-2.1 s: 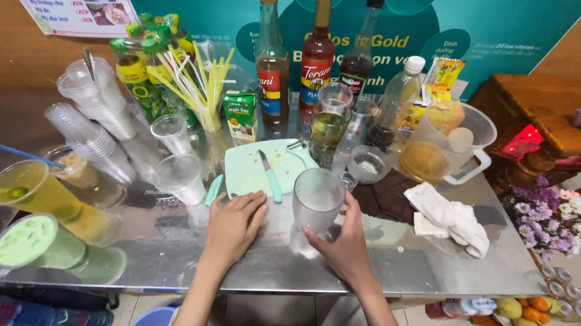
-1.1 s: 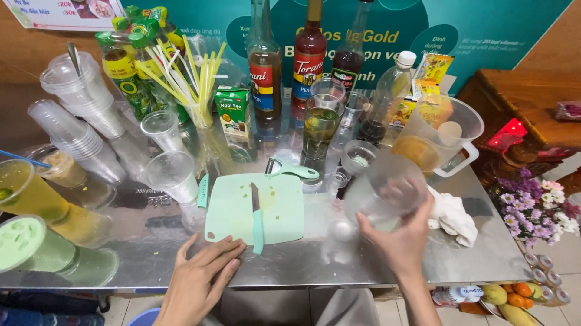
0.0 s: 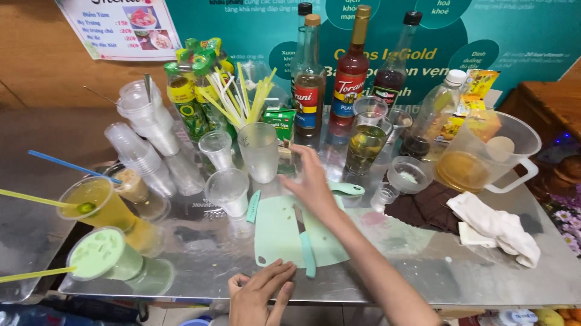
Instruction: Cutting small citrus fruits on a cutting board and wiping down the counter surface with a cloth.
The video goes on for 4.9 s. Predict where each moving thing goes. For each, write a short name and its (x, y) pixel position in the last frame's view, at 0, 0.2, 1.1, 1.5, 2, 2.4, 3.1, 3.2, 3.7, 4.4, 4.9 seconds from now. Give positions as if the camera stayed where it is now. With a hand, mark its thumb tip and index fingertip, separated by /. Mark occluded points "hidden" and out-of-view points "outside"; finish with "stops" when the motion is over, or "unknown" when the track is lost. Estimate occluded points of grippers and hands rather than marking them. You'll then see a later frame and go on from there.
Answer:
clear round shaker lid: (409, 175) (409, 175) (409, 174) (408, 174) (426, 166) (359, 131) (257, 129) stops
small clear shaker cap: (384, 196) (385, 195) (387, 193) (388, 191) (332, 190) (261, 228) (252, 227) (252, 227) (244, 116) hidden hidden
left hand: (291, 279)/(297, 268) (303, 269)/(298, 266) (390, 208)/(384, 182) (393, 202)/(384, 184) (345, 213)/(333, 184) (272, 238)/(259, 215) (256, 237)/(246, 216) (256, 237)/(245, 217) (255, 125)/(237, 102) (315, 244)/(307, 236) (303, 262)/(298, 261)
right hand: (279, 176)/(290, 147) (386, 177)/(384, 167) (418, 193)/(417, 185) (419, 192)/(420, 184) (441, 186)/(441, 184) (377, 152)/(380, 148) (273, 151)/(269, 135) (294, 164)/(292, 145) (377, 212)/(380, 199) (369, 220)/(370, 208) (358, 229)/(359, 220)

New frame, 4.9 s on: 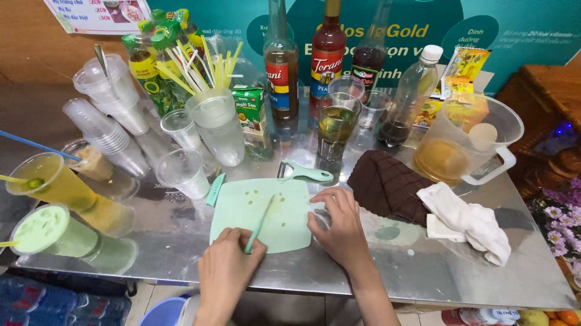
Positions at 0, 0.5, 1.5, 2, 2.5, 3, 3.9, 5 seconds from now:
paring knife with mint handle: (259, 226) (233, 219) (280, 220) (287, 231) (284, 218) (275, 215) (237, 227) (292, 215)
left hand: (253, 245)/(250, 244) (234, 235)/(231, 236) (282, 240)/(279, 228) (287, 255)/(278, 262) (285, 238)/(280, 246) (271, 242)/(266, 234) (236, 243)/(230, 232) (283, 227)/(286, 218)
right hand: (311, 214)/(312, 205) (313, 213)/(313, 203) (332, 205)/(330, 194) (340, 201)/(337, 189) (357, 199)/(360, 183) (352, 198)/(354, 183) (345, 201)/(344, 189) (322, 199)/(335, 201)

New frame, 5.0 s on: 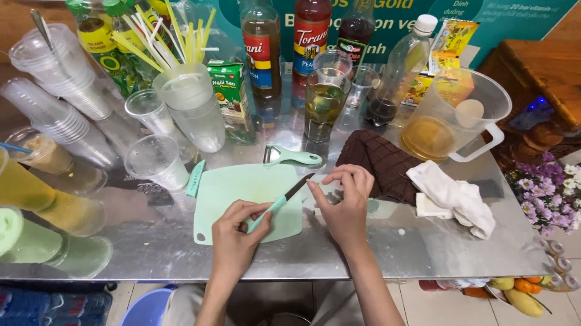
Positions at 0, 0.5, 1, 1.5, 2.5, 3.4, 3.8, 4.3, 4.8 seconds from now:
paring knife with mint handle: (280, 202) (276, 200) (272, 196) (296, 207) (367, 186) (379, 173) (379, 176) (366, 183) (372, 182)
mint green peeler: (292, 157) (292, 157) (292, 157) (292, 157) (292, 157) (290, 162) (237, 171) (226, 168) (226, 168)
left hand: (271, 215)/(273, 205) (267, 213)/(270, 204) (261, 209)/(264, 200) (275, 216)/(280, 211) (264, 212)/(270, 203) (274, 171)/(283, 160) (226, 186)/(230, 173) (271, 208)/(278, 195) (246, 200)/(251, 190)
right hand: (311, 183)/(325, 184) (327, 179)/(332, 182) (318, 185)/(317, 179) (286, 212)/(280, 203) (364, 187)/(360, 180) (387, 181)/(388, 175) (386, 184)/(388, 178) (377, 189)/(371, 184) (383, 189)/(380, 183)

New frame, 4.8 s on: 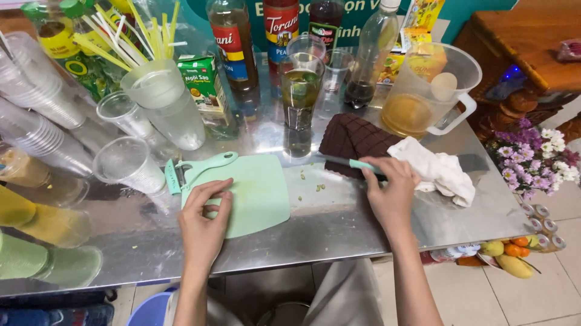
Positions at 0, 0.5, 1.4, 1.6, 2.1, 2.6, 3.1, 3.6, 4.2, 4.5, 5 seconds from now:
paring knife with mint handle: (352, 163) (353, 181) (304, 197) (328, 211) (357, 182) (344, 212) (367, 217) (380, 219) (442, 210) (496, 211) (434, 179)
left hand: (227, 193)/(231, 182) (230, 194)/(234, 181) (230, 193)/(233, 180) (229, 192)/(233, 180) (228, 193)/(231, 180) (229, 193)/(232, 180) (230, 193)/(231, 180) (230, 193)/(233, 180) (229, 193)/(233, 180) (259, 188)/(262, 173) (376, 150)/(386, 144)
right hand: (363, 168)/(360, 163) (361, 191)/(356, 179) (301, 213)/(305, 214) (325, 230)/(329, 228) (364, 190)/(366, 185) (349, 226)/(352, 219) (364, 232)/(369, 231) (381, 235)/(383, 236) (443, 227)/(452, 222) (498, 229)/(509, 229) (439, 190)/(448, 183)

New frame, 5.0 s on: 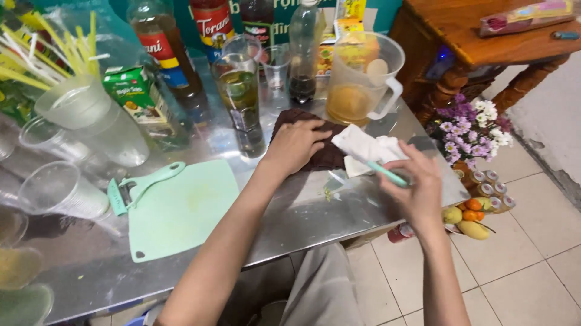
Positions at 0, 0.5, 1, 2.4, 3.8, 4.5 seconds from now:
paring knife with mint handle: (373, 166) (433, 156) (409, 167) (378, 168) (372, 166) (379, 163)
dark brown cloth: (309, 142) (286, 163) (261, 203) (261, 175) (281, 211) (180, 137)
white cloth: (372, 151) (409, 160) (411, 161) (405, 160) stops
left hand: (320, 144)/(330, 137) (293, 164)/(292, 153) (272, 202)/(265, 194) (265, 167)/(278, 147) (272, 211)/(291, 194) (178, 125)/(180, 110)
right hand: (379, 175)/(386, 168) (433, 166)/(440, 158) (412, 168)/(420, 164) (382, 174)/(389, 173) stops

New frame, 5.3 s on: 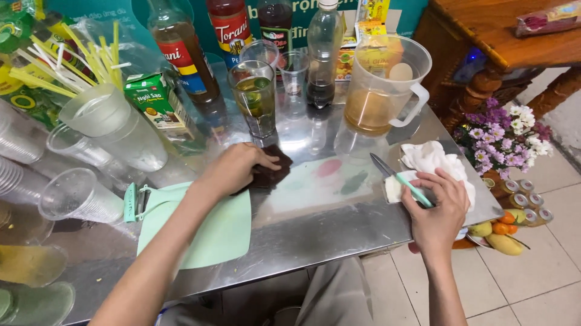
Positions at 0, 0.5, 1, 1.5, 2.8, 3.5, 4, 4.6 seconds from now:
paring knife with mint handle: (400, 179) (398, 178) (397, 174) (355, 163) stops
mint green peeler: (165, 195) (165, 195) (165, 195) (165, 195) (175, 198) (197, 165) (207, 151) (210, 152)
dark brown cloth: (263, 169) (322, 181) (327, 178) stops
mint green knife sheath: (130, 203) (130, 203) (130, 203) (130, 203) (130, 203) (130, 203) (129, 200) (156, 182)
left hand: (252, 169)/(277, 169) (322, 173)/(326, 155) (278, 218)/(285, 193) (183, 271)/(184, 253) (205, 243)/(211, 244) (196, 246)/(197, 232) (120, 234)/(127, 217) (158, 204)/(159, 198)
right hand: (404, 187)/(413, 186) (401, 187)/(410, 185) (403, 182)/(412, 180) (314, 162)/(303, 156) (187, 204)/(186, 194) (205, 165)/(209, 159) (224, 155)/(222, 145) (228, 157)/(225, 153)

